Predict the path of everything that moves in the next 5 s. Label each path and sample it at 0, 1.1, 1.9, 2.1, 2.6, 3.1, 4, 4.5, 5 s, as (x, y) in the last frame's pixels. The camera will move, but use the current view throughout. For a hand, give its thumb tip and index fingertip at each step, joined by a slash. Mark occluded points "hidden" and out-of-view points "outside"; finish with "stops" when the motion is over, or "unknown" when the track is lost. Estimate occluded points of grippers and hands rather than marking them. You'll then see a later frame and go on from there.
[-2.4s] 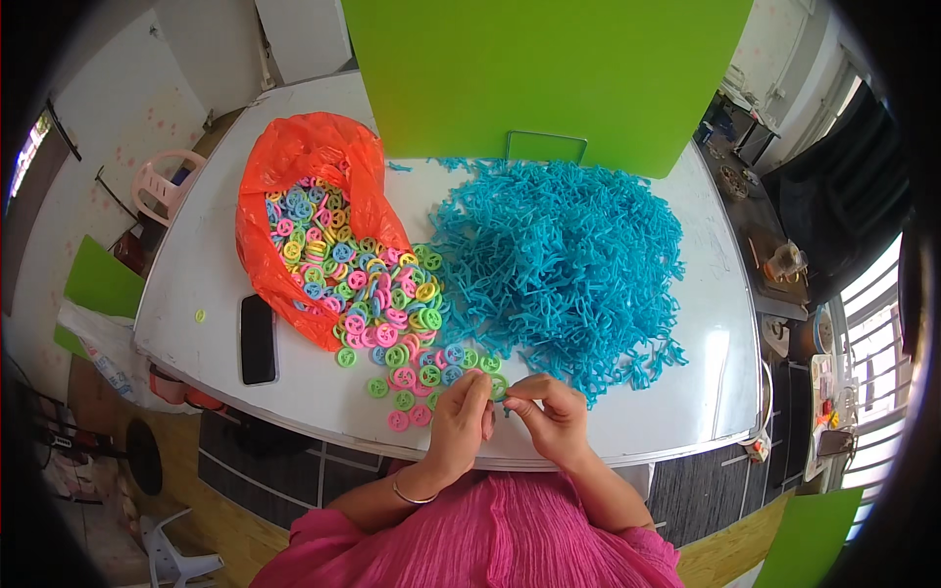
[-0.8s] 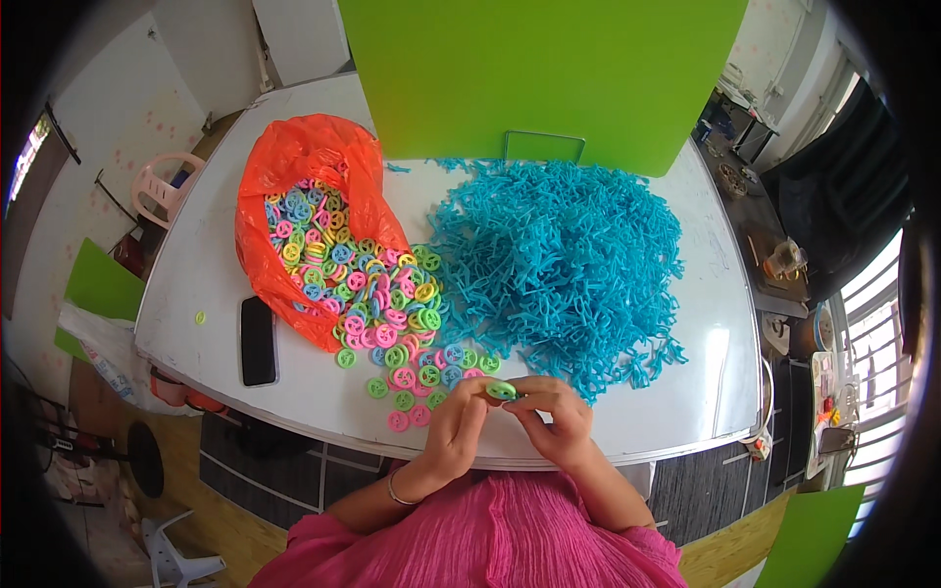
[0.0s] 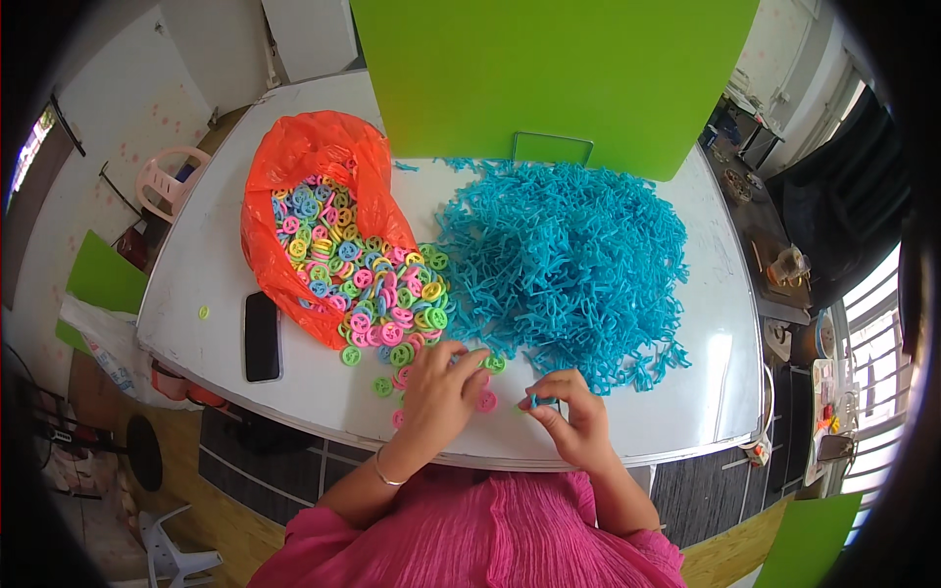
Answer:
green plastic wheel: hidden hidden (522, 403) (577, 461) hidden hidden hidden hidden hidden
green plastic wheel: (496, 362) (515, 393) (544, 392) hidden hidden hidden hidden hidden hidden
teal plastic toy frame: (541, 401) (526, 402) (549, 399) (596, 462) hidden hidden hidden hidden hidden
green plastic wheel: (474, 356) (474, 356) (474, 356) (474, 356) (474, 356) (454, 335) (488, 370) (491, 380) (503, 391)
left hand: (489, 375)/(483, 354) (498, 392)/(504, 379) (473, 366)/(481, 354) (456, 354)/(453, 337) (468, 363)/(461, 346) (456, 340)/(446, 333) (480, 359)/(482, 368) (485, 367)/(476, 380) (497, 378)/(487, 392)
right hand: (528, 415)/(529, 399) (516, 407)/(519, 384) (543, 412)/(541, 392) (589, 473)/(583, 449) (570, 466)/(565, 440) (500, 361)/(503, 347) (515, 382)/(514, 372) (509, 393)/(509, 378) (511, 388)/(512, 389)

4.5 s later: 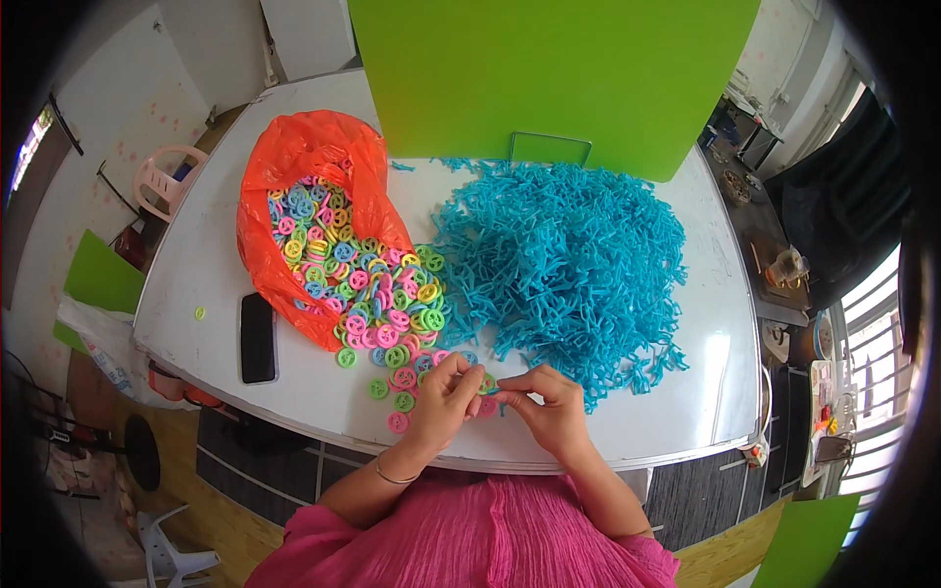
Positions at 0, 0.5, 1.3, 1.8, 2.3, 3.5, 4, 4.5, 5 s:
green plastic wheel: (487, 384) (498, 394) (502, 387) (502, 387) (538, 405) (505, 411) hidden hidden hidden
teal plastic toy frame: (501, 400) (508, 408) (523, 408) (510, 400) (529, 380) (520, 380) (511, 397) (508, 391) (608, 466)
green plastic wheel: hidden hidden hidden hidden hidden (494, 380) (498, 387) (492, 382) (586, 463)
left hand: (481, 369)/(472, 383) (493, 381)/(483, 395) (500, 397)/(503, 373) (490, 383)/(498, 383) (428, 369)/(426, 356) (480, 380)/(487, 366) (480, 389)/(486, 380) (475, 382)/(487, 363) (433, 407)/(431, 386)
right hand: (505, 395)/(505, 381) (507, 391)/(508, 391) (519, 376)/(518, 375) (514, 408)/(515, 390) (540, 371)/(521, 359) (513, 394)/(512, 376) (502, 406)/(504, 380) (508, 401)/(507, 375) (598, 478)/(598, 456)

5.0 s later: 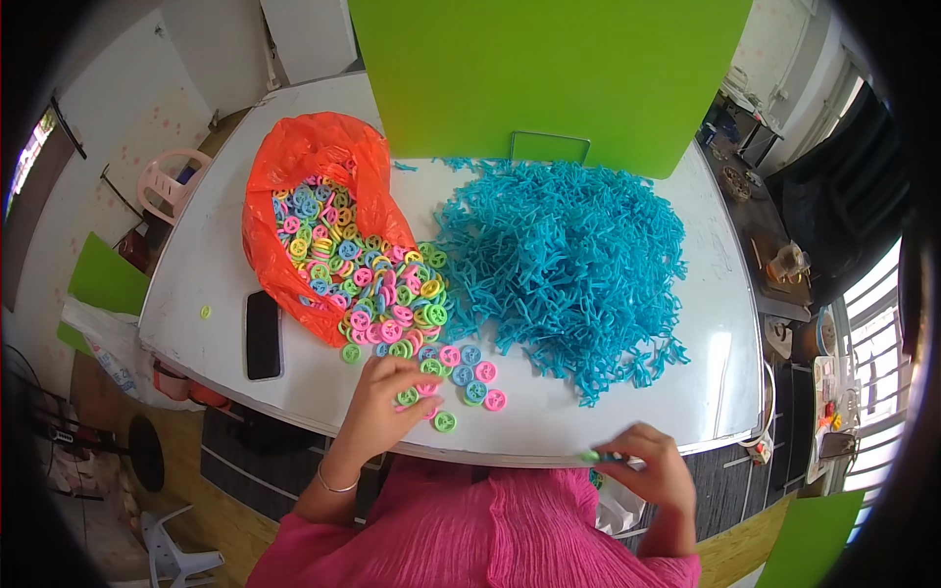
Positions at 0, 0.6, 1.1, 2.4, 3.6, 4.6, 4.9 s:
blue plastic wheel: (462, 375) (480, 375) (494, 375) (494, 373) (489, 390) (553, 405) (545, 408)
teal plastic toy frame: hidden hidden (531, 369) (532, 376) (515, 388) (574, 390) (560, 391)
left hand: (436, 401)/(434, 379) (472, 395)/(464, 383) (494, 383)/(482, 373) (490, 373)/(492, 366) (482, 379)/(481, 386) (462, 359)/(461, 340) (470, 365)/(470, 342)
right hand: (600, 472)/(600, 449) (558, 424)/(556, 404) (542, 370)/(546, 360) (532, 380)/(528, 370) (511, 391)/(509, 381) (561, 399)/(562, 384) (543, 397)/(542, 384)

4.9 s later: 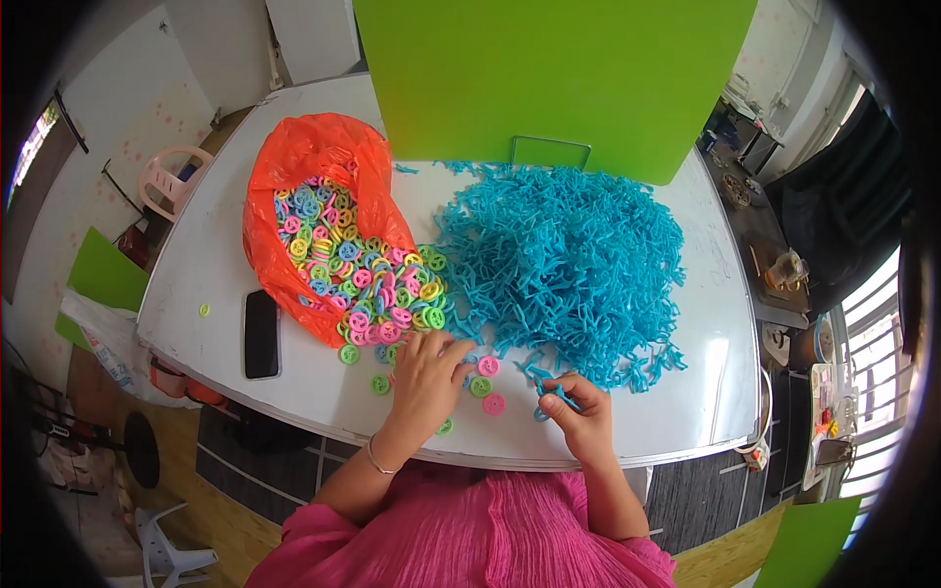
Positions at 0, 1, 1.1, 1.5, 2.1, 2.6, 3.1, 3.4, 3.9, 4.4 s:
blue plastic wheel: (543, 412) (510, 417) (504, 422) hidden hidden hidden hidden hidden hidden hidden
teal plastic toy frame: (557, 395) (530, 395) (526, 400) (515, 400) (510, 402) (618, 453) hidden hidden hidden hidden
blue plastic wheel: (470, 356) (509, 390) (508, 394) (501, 391) (493, 394) (592, 446) hidden hidden hidden hidden
pink plastic wheel: (446, 357) (446, 357) (446, 357) (446, 357) (446, 357) (446, 357) (447, 358) (450, 350) (505, 374) (513, 387)
teal plastic toy frame: (535, 367) (535, 367) (535, 367) (535, 367) (535, 367) (535, 367) (535, 367) (531, 367) (540, 397) (536, 394)
left hand: (468, 368)/(468, 345) (490, 387)/(505, 371) (492, 390)/(504, 375) (486, 387)/(501, 375) (474, 387)/(497, 366) (432, 351)/(431, 331) (451, 367)/(445, 353) (451, 357)/(447, 342) (503, 380)/(501, 367) (498, 380)/(512, 398)
right hand: (540, 401)/(539, 388) (522, 398)/(513, 386) (515, 402)/(508, 390) (505, 404)/(506, 384) (513, 403)/(511, 384) (596, 465)/(606, 434) (588, 447)/(593, 418) (536, 388)/(540, 360) (547, 389)/(531, 369) (530, 399)/(527, 389)

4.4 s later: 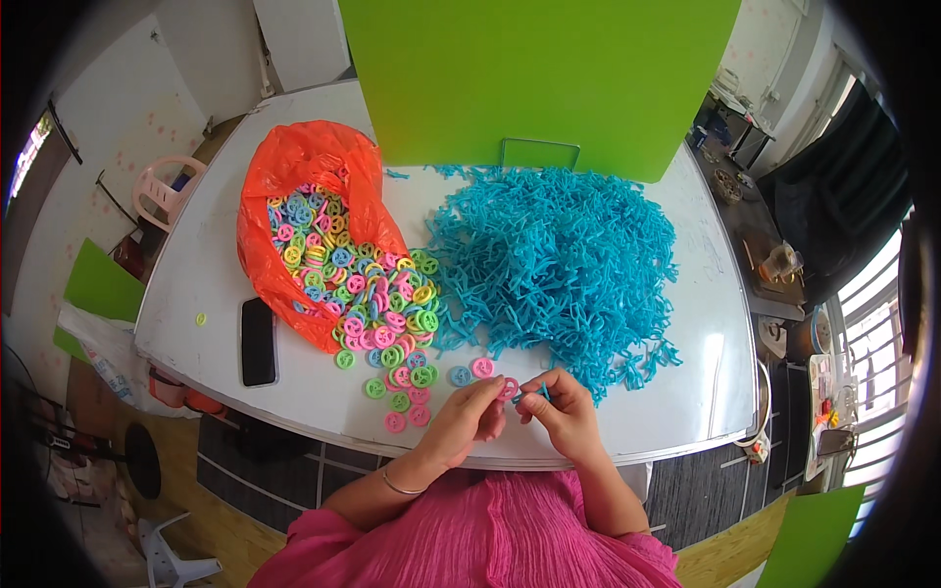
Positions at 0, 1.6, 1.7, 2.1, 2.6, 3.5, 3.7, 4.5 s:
pink plastic wheel: (507, 388) (506, 400) (504, 399) (502, 408) (535, 418) (498, 411) stops
teal plastic toy frame: (529, 394) (526, 416) (524, 416) (508, 440) (544, 394) (522, 398) stops
pink plastic wheel: (482, 367) (482, 367) (482, 367) (482, 367) (484, 361) (507, 387) (513, 382) (516, 385)
left hand: (493, 381)/(508, 399) (510, 404)/(506, 384) (506, 401)/(503, 383) (498, 405)/(509, 408) (489, 371)/(484, 357) (499, 383)/(508, 374) stops
right hand: (525, 399)/(522, 389) (526, 390)/(518, 393) (527, 391)/(519, 392) (527, 433)/(507, 431) (540, 399)/(531, 397) (510, 404)/(516, 375) stops

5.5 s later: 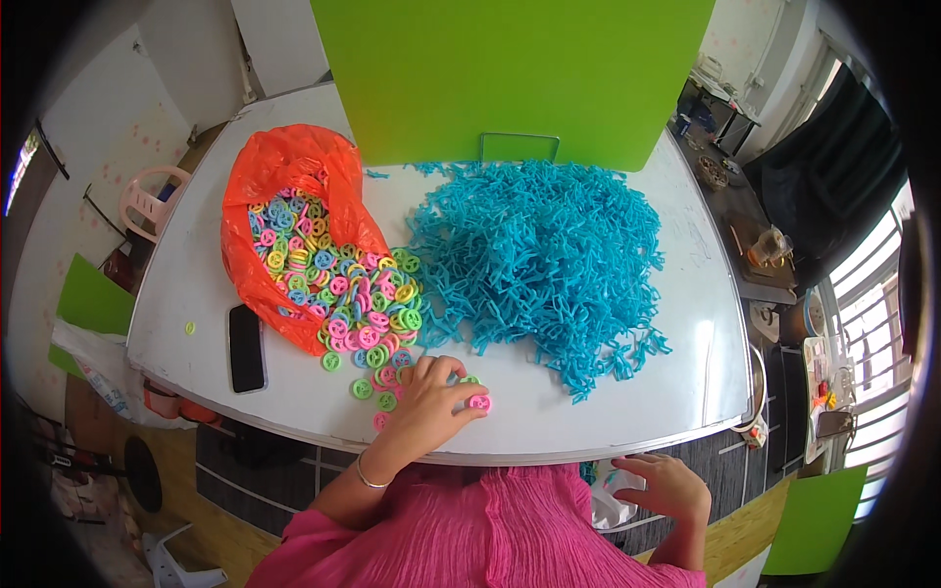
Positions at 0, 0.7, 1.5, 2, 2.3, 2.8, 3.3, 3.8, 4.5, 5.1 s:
pink plastic wheel: (479, 401) (486, 370) (477, 353) (487, 381) stops
teal plastic toy frame: hidden (589, 355) (516, 354) (503, 375) (500, 380) (503, 376) (504, 385) (500, 379) (500, 390) (494, 385)
left hand: (483, 416)/(483, 392) (477, 369)/(484, 359) (467, 353)/(474, 350) (480, 364)/(490, 366) (478, 360)/(480, 372) (473, 367)/(471, 382) (474, 375)/(472, 388) (474, 367)/(470, 381) (475, 375)/(474, 386) (469, 374)/(482, 385)
right hand: (620, 493)/(619, 469) (587, 366)/(586, 351) (525, 355)/(516, 341) (507, 379)/(501, 368) (501, 386)/(493, 372) (495, 390)/(488, 379) (496, 381)/(489, 370) (503, 381)/(496, 371) (497, 384)/(493, 374) (495, 396)/(489, 378)

